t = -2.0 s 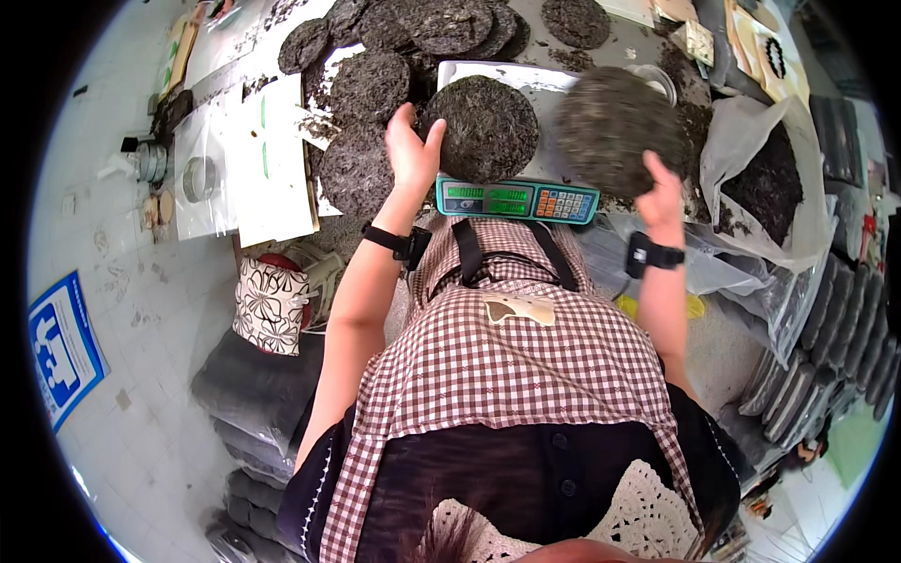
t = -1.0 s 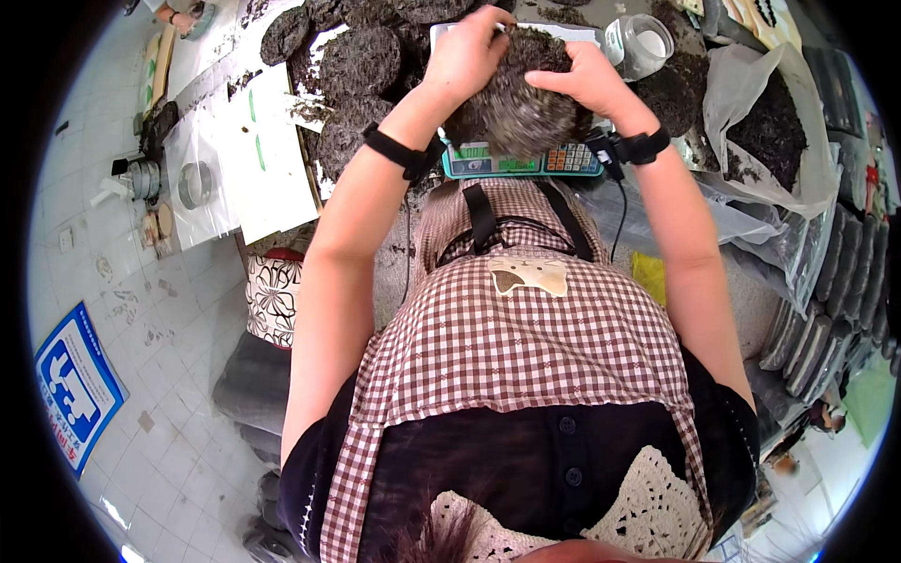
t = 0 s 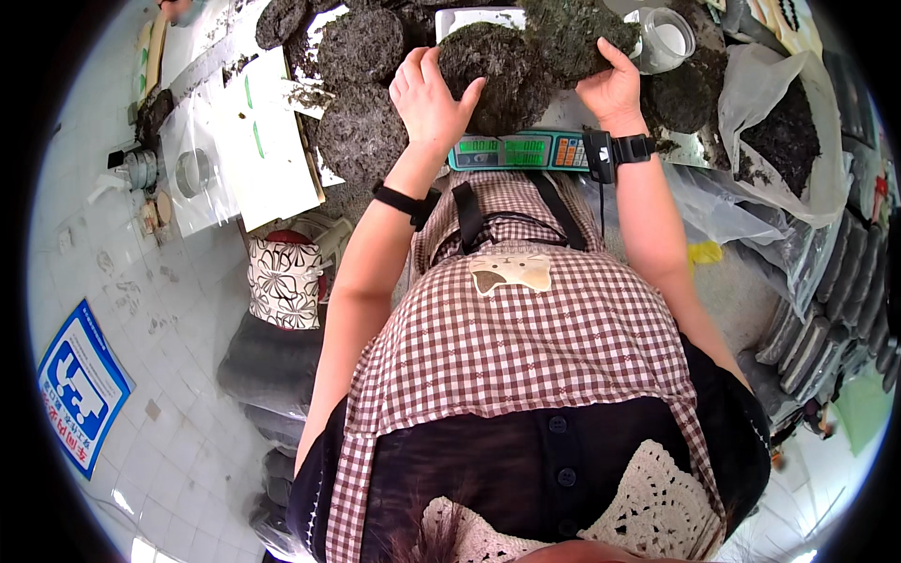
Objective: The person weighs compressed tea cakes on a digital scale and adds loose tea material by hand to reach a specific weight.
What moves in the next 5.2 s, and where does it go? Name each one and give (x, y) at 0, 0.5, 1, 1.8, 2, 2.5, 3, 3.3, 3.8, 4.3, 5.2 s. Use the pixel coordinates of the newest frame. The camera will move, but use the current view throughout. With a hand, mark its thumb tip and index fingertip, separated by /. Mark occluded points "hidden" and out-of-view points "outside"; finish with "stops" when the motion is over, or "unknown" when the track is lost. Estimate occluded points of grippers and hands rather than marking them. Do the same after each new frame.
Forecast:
round dark tea cake: (493, 77) (492, 70) outside outside outside outside outside outside hidden hidden hidden
broken tea cake piece: (574, 34) (558, 56) (678, 105) (638, 114) (603, 83) (556, 19) (548, 69) (532, 85) (655, 122) (589, 116) (514, 60)
round dark tea cake: (360, 134) (360, 134) (377, 103) (406, 55) (486, 74) (495, 77) (482, 70) (503, 54) outside stops
round dark tea cake: hidden hidden hidden hidden (358, 135) (358, 135) (358, 135) (358, 135) (358, 135) (354, 130) (480, 60)
left hand: (481, 82)/(434, 49) (495, 85)/(430, 47) outside (416, 120)/(411, 81) (490, 113)/(476, 82) (472, 52)/(463, 25) (449, 71)/(402, 65) (494, 71)/(438, 43) (370, 20)/(334, 17) (383, 158)/(351, 122) (507, 77)/(495, 46)
right hand: (601, 41)/(588, 25) (584, 59)/(571, 38) (694, 117)/(681, 90) (661, 96)/(633, 88) (648, 63)/(615, 49) (615, 16)/outside (583, 51)/(565, 39) (574, 64)/(551, 53) (688, 127)/(670, 108) (622, 90)/(609, 76) (521, 55)/(522, 43)

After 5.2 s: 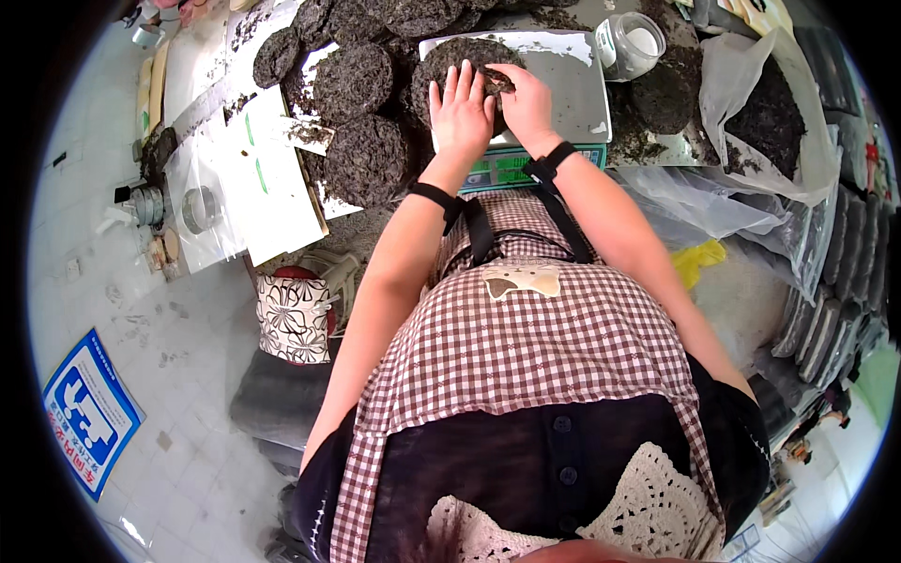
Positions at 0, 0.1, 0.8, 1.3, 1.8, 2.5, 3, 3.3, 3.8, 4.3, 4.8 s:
broken tea cake piece: (497, 82) (496, 81) (506, 28) (515, 36) (612, 98) (540, 119) (528, 125) (565, 128) (661, 176) (549, 125) (625, 123)
round dark tea cake: (420, 10) (420, 10) (420, 10) outside (464, 36) (414, 2) (414, 2) (414, 2) (414, 2) (414, 2) hidden
round dark tea cake: (465, 84) (464, 87) (514, 99) (514, 96) (514, 96) (521, 104) (510, 104) (510, 104) (510, 104) (516, 103) (393, 9)
left hand: (493, 99)/(478, 71) (491, 98)/(476, 73) (480, 101)/(471, 78) (415, 34)/(411, 7) (453, 44)/(468, 23) (486, 75)/(475, 75) (452, 50)/(454, 54) (560, 6)/(557, 8) (588, 3)/(576, 0) (516, 86)/(476, 54) (346, 8)/(330, 31)
right hand: (503, 76)/(502, 64) (504, 82)/(496, 65) (497, 41)/(503, 22) (506, 42)/(505, 25) (609, 103)/(599, 91) (525, 122)/(527, 111) (515, 128)/(518, 119) (557, 129)/(554, 121) (656, 174)/(655, 166) (531, 130)/(540, 116) (616, 121)/(615, 115)

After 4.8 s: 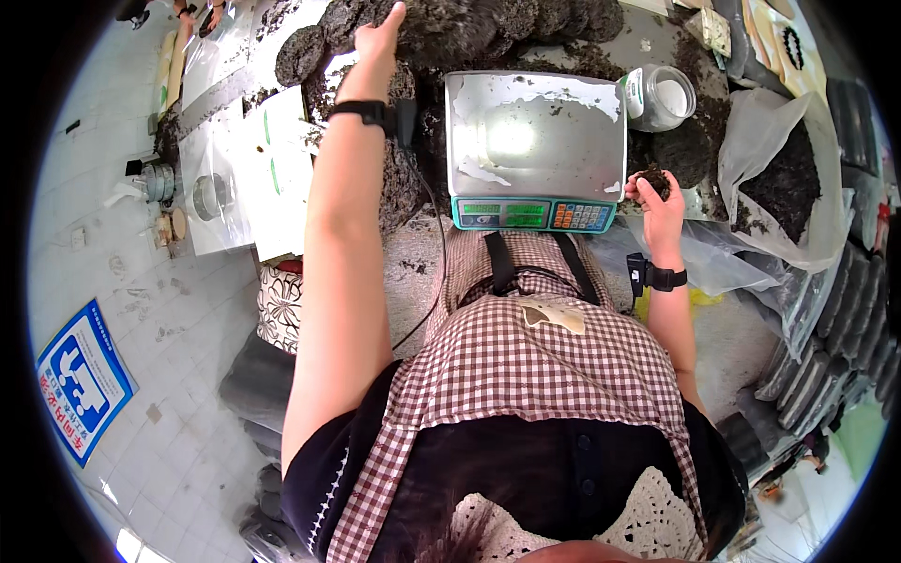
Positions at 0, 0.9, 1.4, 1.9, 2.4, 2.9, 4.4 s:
round dark tea cake: (448, 24) (437, 30) (431, 34) stops
round dark tea cake: (394, 186) (395, 167) (377, 164) (513, 139) (519, 148) (515, 141) (517, 138)
crumbling tea cake piece: hidden hidden (759, 191) (544, 134) (584, 124) (553, 138) (553, 157)
left hand: (400, 12)/(379, 31) (413, 204)/(372, 169) (329, 184)/(336, 168) (480, 112)/(471, 97) (438, 113)/(433, 99) (515, 145)/(515, 110) (503, 141)/(473, 102)
right hand: (644, 181)/(644, 174) (660, 174)/(683, 150) (756, 200)/(761, 195) (591, 155)/(580, 130) (614, 132)/(617, 111) (571, 140)/(577, 123) (565, 165)/(572, 144)

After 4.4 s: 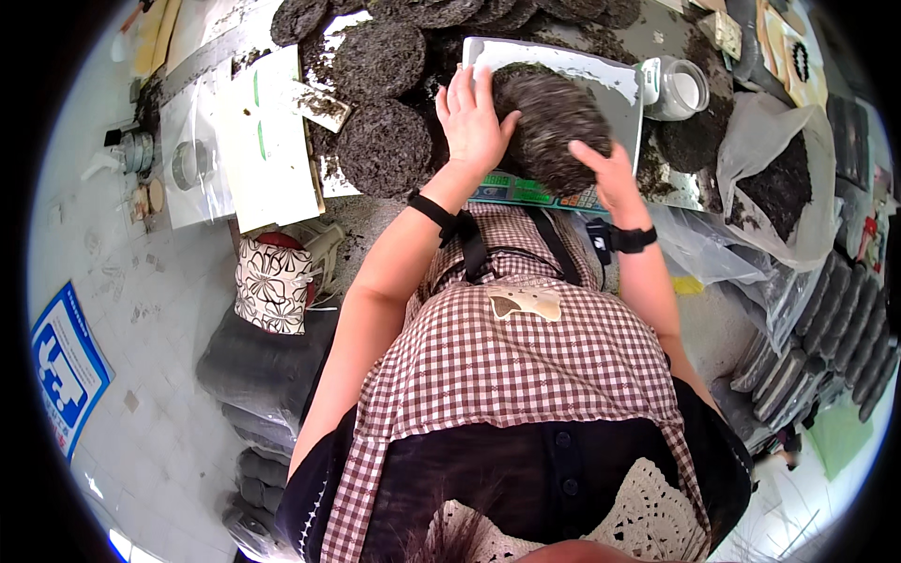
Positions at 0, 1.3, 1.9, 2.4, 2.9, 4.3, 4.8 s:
round dark tea cake: (524, 113) (534, 130) (416, 12) outside stops
crumbling tea cake piece: (560, 134) (670, 138) (635, 103) (658, 147) (671, 195) (667, 198) (590, 136)
left hand: (508, 114)/(480, 72) (532, 122)/(506, 90) (407, 23)/(362, 27) (399, 62)/(396, 59) (421, 66)/(415, 65) (323, 124)/(305, 122) (397, 164)/(381, 130)
right hand: (575, 142)/(579, 122) (658, 147)/(653, 130) (633, 122)/(622, 105) (657, 164)/(658, 144) (668, 216)/(681, 194) (672, 212)/(674, 199) (622, 161)/(621, 135)

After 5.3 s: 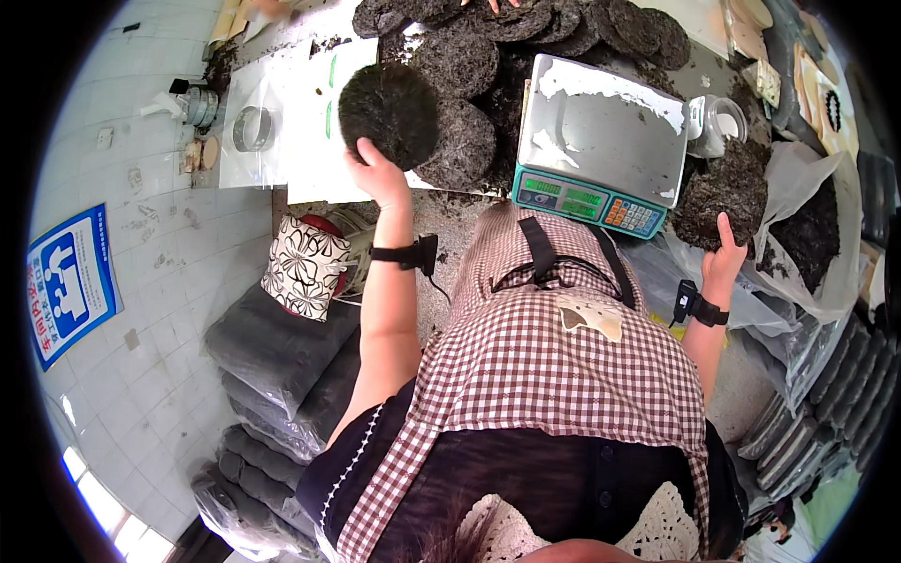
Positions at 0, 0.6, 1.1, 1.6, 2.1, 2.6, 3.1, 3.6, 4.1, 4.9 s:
crumbling tea cake piece: (722, 197) (720, 189) (607, 125) (745, 168) (723, 176) (627, 154) (499, 144) (597, 89) (692, 130) (578, 138)
round dark tea cake: (389, 115) (569, 128) (560, 127) (574, 13) (596, 2) (548, 8) stops
round dark tea cake: (453, 144) (453, 144) (453, 144) (453, 144) (453, 144) (453, 144) (448, 152) (415, 174) (522, 106) (538, 128)
left hand: (375, 136)/(370, 126) (474, 164)/(453, 137) (547, 128)/(507, 94) (560, 19)/(578, 27) (547, 4)/(529, 20) (483, 186)/(443, 145) (495, 171)/(449, 138) (396, 167)/(388, 155) (501, 163)/(501, 129) (521, 65)/(509, 68)
right hand: (724, 213)/(732, 201) (716, 204)/(715, 188) (618, 140)/(618, 129) (741, 184)/(731, 160) (720, 193)/(710, 176) (658, 134)/(666, 124) (537, 149)/(530, 126) (610, 110)/(621, 105) (698, 148)/(685, 131) (593, 125)/(608, 110)

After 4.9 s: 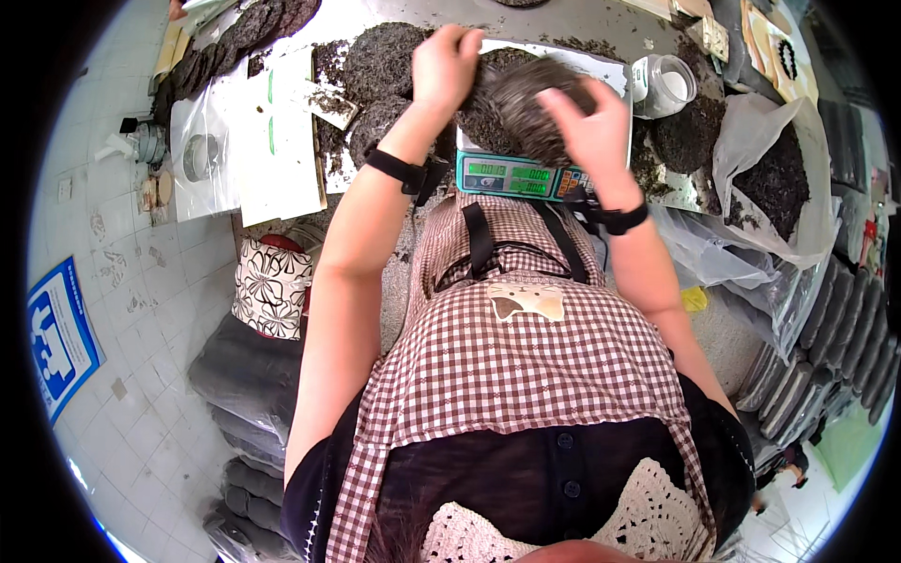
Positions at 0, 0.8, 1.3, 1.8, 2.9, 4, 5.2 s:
crumbling tea cake piece: (542, 106) (542, 101) (570, 105) (542, 97) (629, 150) (610, 126) (560, 97)
round dark tea cake: (500, 99) (501, 98) (502, 105) (493, 81) outside stops
round dark tea cake: (386, 135) (386, 135) (386, 135) (386, 135) (334, 120) (535, 99) (525, 88)
left hand: (480, 39)/(467, 43) (440, 87)/(416, 84) (448, 93)/(417, 91) (501, 111)/(441, 72) (328, 138)/(332, 121) (471, 106)/(448, 74) (521, 76)/(505, 54)
right hand: (557, 91)/(571, 77) (559, 78)/(554, 70) (588, 85)/(576, 68) (561, 84)/(545, 73) (639, 139)/(632, 125) (621, 114)/(623, 100) (572, 66)/(576, 72)

